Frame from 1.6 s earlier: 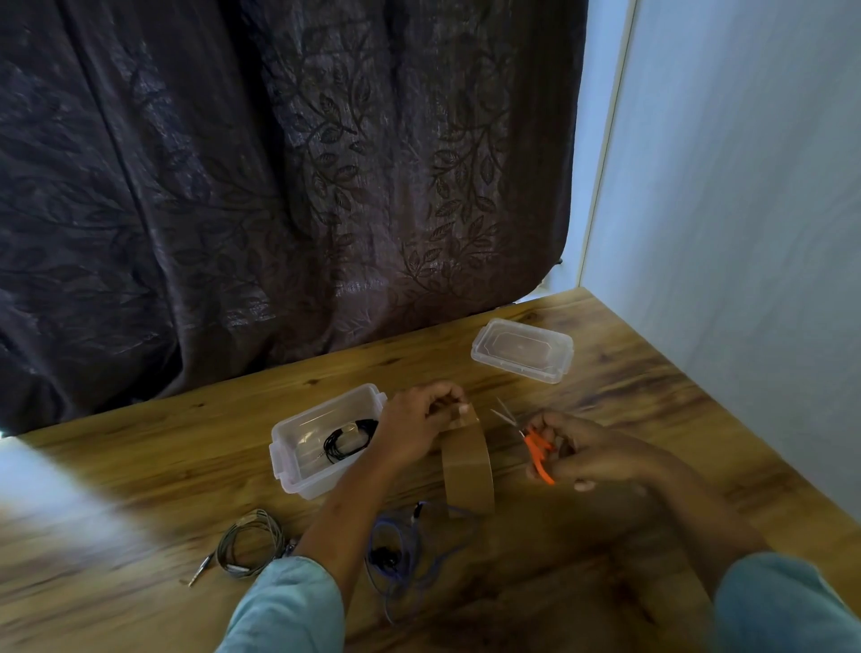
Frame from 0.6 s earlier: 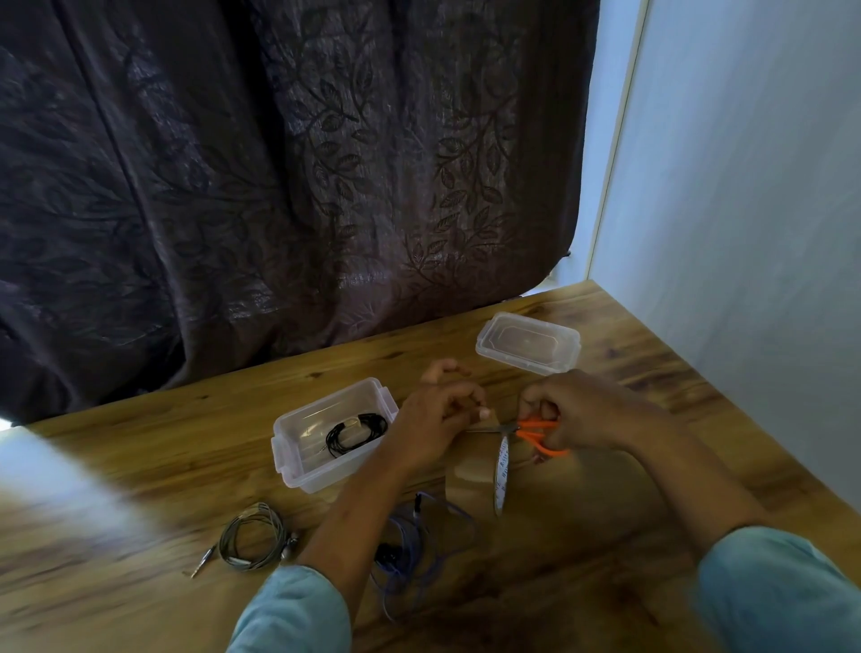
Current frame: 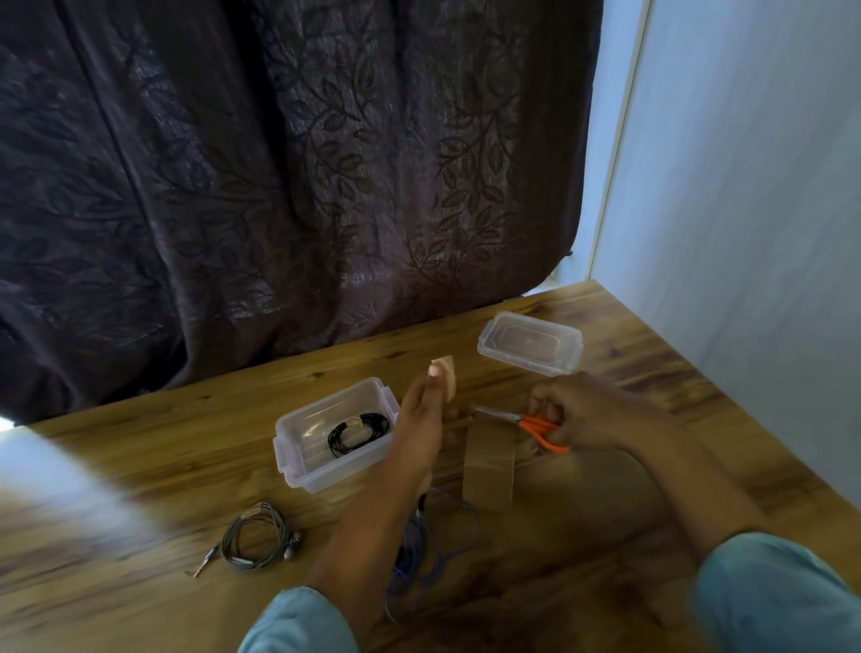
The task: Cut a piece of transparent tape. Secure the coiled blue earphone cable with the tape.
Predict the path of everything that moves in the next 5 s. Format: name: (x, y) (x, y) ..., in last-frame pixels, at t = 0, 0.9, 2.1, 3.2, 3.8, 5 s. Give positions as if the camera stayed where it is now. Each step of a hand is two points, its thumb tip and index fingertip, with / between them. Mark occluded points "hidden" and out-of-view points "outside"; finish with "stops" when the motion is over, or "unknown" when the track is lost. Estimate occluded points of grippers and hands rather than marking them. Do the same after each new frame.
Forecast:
orange-handled scissors: (530, 425) (530, 455) stops
brown tape roll: (488, 466) (488, 466) (461, 424) stops
cut piece of tape: (445, 376) (452, 379) (354, 559) (386, 576) hidden (216, 431)
blue earphone cable: (414, 551) (414, 551) (414, 551) (381, 546) (399, 565) (292, 574)
left hand: (436, 363)/(452, 369) (440, 366)/(478, 383) (346, 541)/(364, 533) (378, 561)/(359, 540) (417, 619)/(389, 553) (193, 426)/(299, 460)
right hand: (529, 449)/(528, 425) (529, 469)/(516, 437) (484, 400)/(505, 393) (440, 532)/(444, 530) (452, 524)/(443, 531) (356, 468)/(363, 472)

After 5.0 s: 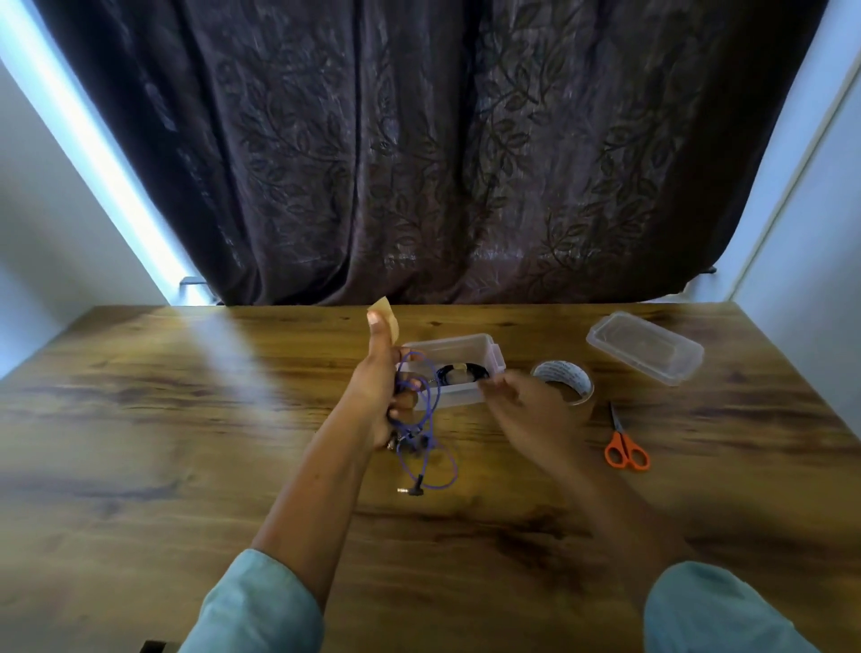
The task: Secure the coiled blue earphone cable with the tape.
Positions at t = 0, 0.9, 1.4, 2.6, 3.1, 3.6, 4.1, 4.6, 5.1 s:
cut piece of tape: (385, 318) (289, 303) (191, 279) (192, 291) (200, 292) (252, 325) (335, 341) (505, 372) (536, 390)
blue earphone cable: (418, 428) (353, 414) (298, 386) (270, 414) (277, 414) (281, 422) (315, 427) (366, 435) (368, 434)
left hand: (374, 308)/(432, 360) (286, 303)/(358, 340) (203, 281)/(278, 310) (217, 286)/(275, 289) (224, 284)/(287, 330) (269, 315)/(293, 347) (360, 337)/(370, 378) (393, 352)/(410, 386) (389, 358)/(398, 380)
right hand: (473, 379)/(474, 389) (405, 376)/(400, 374) (381, 297)/(356, 324) (307, 293)/(289, 296) (309, 316)/(298, 317) (295, 325)/(281, 329) (370, 338)/(364, 331) (524, 383)/(520, 380) (551, 396)/(549, 396)

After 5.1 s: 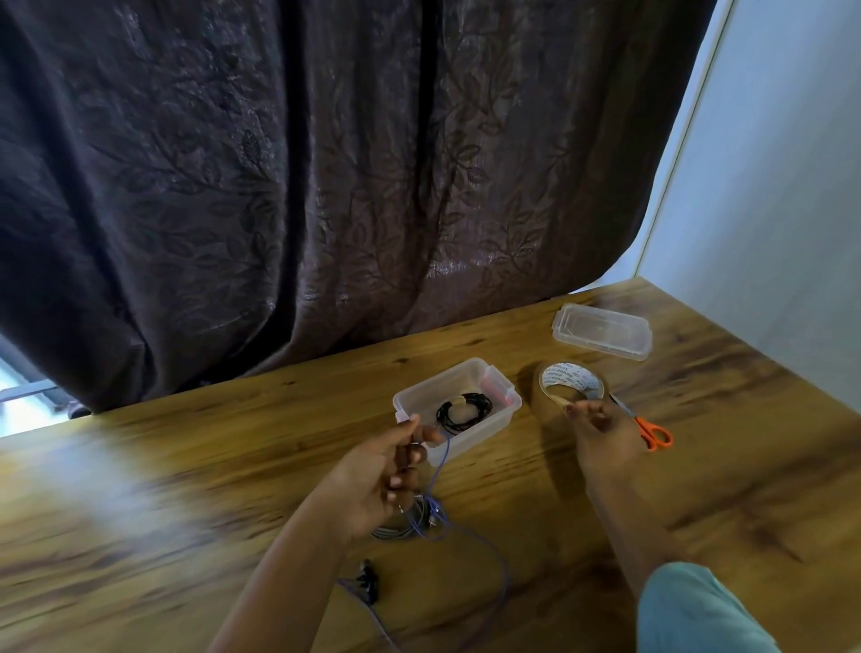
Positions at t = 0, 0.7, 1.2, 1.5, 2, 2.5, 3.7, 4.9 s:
blue earphone cable: (430, 525) (418, 530) (334, 521) (387, 468) (294, 458) (339, 459) (333, 468) (307, 474)
left hand: (422, 420)/(440, 443) (416, 438)/(430, 451) (246, 376)/(251, 339) (324, 460)/(369, 444) (244, 383)/(262, 337) (336, 462)/(355, 476) (316, 459)/(357, 488) (291, 437)/(374, 458)
right hand: (575, 404)/(574, 405) (429, 454)/(433, 408) (348, 521)/(355, 556) (371, 398)/(364, 425) (317, 519)/(334, 552) (357, 409)/(363, 440) (360, 442)/(342, 449) (320, 370)/(323, 385)

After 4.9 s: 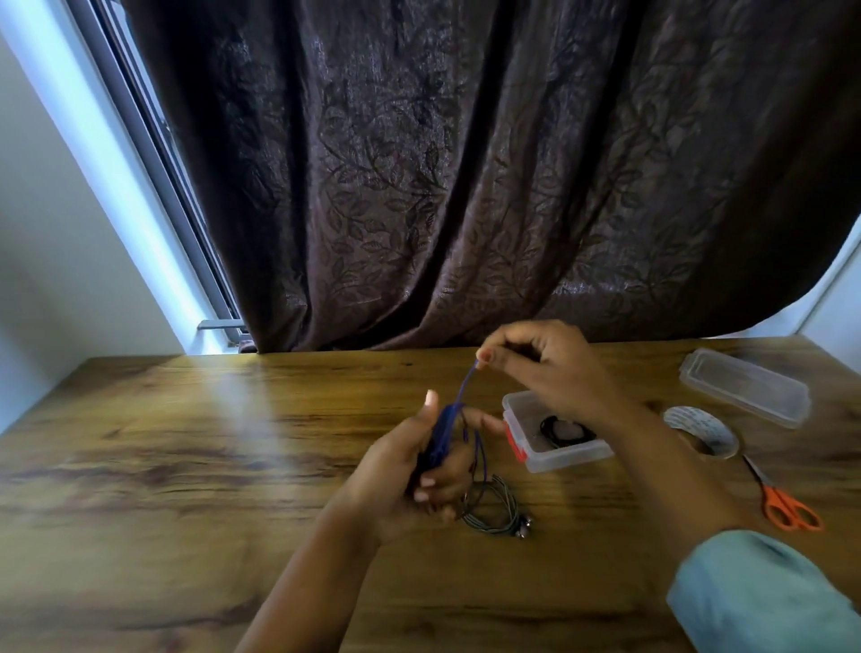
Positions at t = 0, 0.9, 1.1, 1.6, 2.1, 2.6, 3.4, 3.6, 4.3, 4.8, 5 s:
cut piece of tape: (691, 453) (691, 453) (691, 453) (691, 453) (691, 453) (691, 453) (696, 450) (695, 445) (691, 423) (677, 404) (668, 395)
blue earphone cable: (447, 431) (413, 399) (427, 456) (444, 452) (459, 443) (490, 433) (653, 459) (661, 460) (655, 443) (660, 433) (655, 432)
left hand: (440, 396)/(505, 433) (423, 390)/(453, 387) (420, 392)/(455, 417) (431, 397)/(476, 429) (434, 408)/(457, 416) (472, 401)/(492, 404) (623, 417)/(650, 426) (628, 418)/(658, 427) (628, 411)/(647, 413) (636, 409)/(638, 401) (636, 406)/(641, 401)
right hand: (475, 347)/(471, 361) (420, 440)/(399, 440) (419, 433)/(408, 437) (424, 431)/(422, 402) (443, 425)/(447, 403) (491, 417)/(488, 388) (695, 440)/(692, 429) (682, 444)/(695, 461) (666, 437)/(672, 415) (651, 416)/(661, 394) (648, 409)/(651, 384)

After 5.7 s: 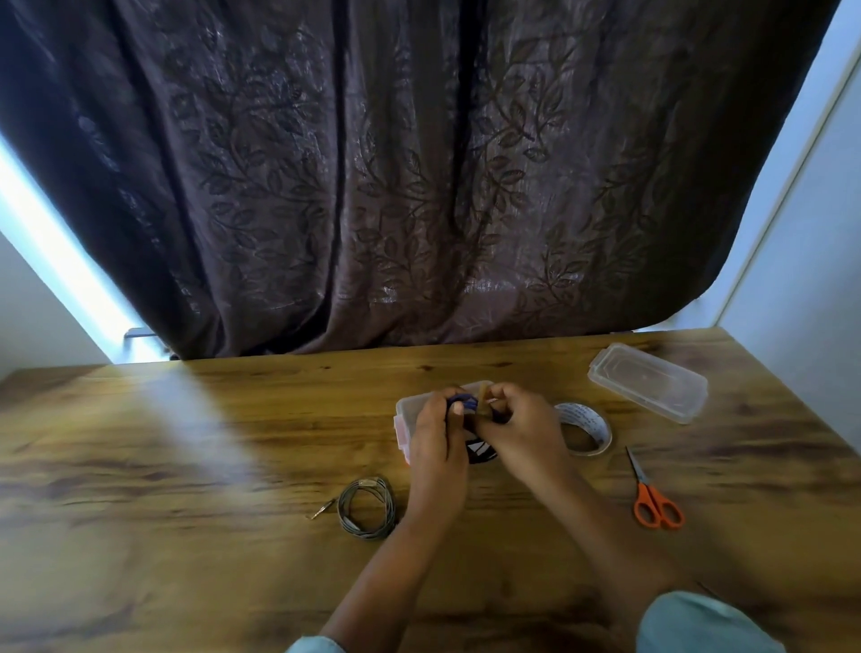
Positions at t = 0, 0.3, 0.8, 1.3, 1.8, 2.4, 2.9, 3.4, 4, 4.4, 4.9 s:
cut piece of tape: (483, 403) (465, 414) (472, 411) (476, 415) hidden hidden hidden hidden hidden hidden (452, 475)
blue earphone cable: (474, 425) (475, 422) (480, 423) (484, 426) (485, 421) (476, 429) (479, 427) (487, 427) (487, 434) (482, 457) (451, 503)
left hand: (456, 402)/(473, 394) (445, 394)/(464, 388) (448, 392)/(470, 389) (457, 393)/(474, 385) (462, 390)/(474, 383) (457, 395)/(468, 391) (459, 396)/(470, 386) (467, 392)/(478, 386) (480, 407)/(490, 397) (472, 426)/(488, 421) (427, 472)/(435, 465)
right hand: (458, 410)/(470, 393) (473, 413)/(504, 360) (475, 406)/(497, 368) (477, 416)/(491, 365) (470, 409)/(475, 368) (482, 399)/(466, 383) (484, 427)/(459, 398) (481, 393)/(468, 372) (488, 411)/(488, 410) (480, 426)/(467, 422) (461, 469)/(446, 475)

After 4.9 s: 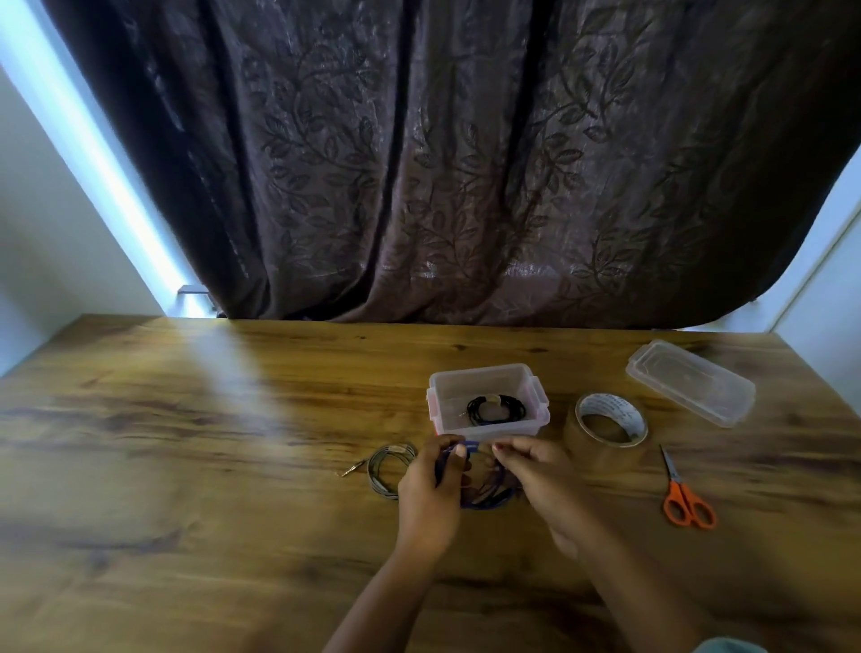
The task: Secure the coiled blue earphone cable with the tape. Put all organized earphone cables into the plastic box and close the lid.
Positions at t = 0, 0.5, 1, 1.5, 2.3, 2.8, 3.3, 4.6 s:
cut piece of tape: (484, 447) (459, 438) hidden hidden (477, 403) hidden hidden hidden
blue earphone cable: (480, 474) (456, 464) (479, 392) (485, 415) (472, 410) stops
coiled grey earphone cable: (391, 470) (391, 470) (391, 470) (391, 470) (393, 476) (428, 440) (487, 400) (495, 400)
left hand: (459, 443)/(467, 437) (432, 446)/(443, 438) (453, 373)/(460, 366) (456, 392)/(463, 379) (374, 465)/(374, 451) (406, 422)/(412, 426) (463, 390)/(462, 386) (618, 362)/(623, 362)
right hand: (492, 444)/(477, 447) (473, 443)/(465, 435) (494, 376)/(486, 376) (500, 393)/(495, 391) (408, 471)/(415, 442) (439, 422)/(439, 413) (514, 385)/(506, 379) (680, 411)/(689, 395)

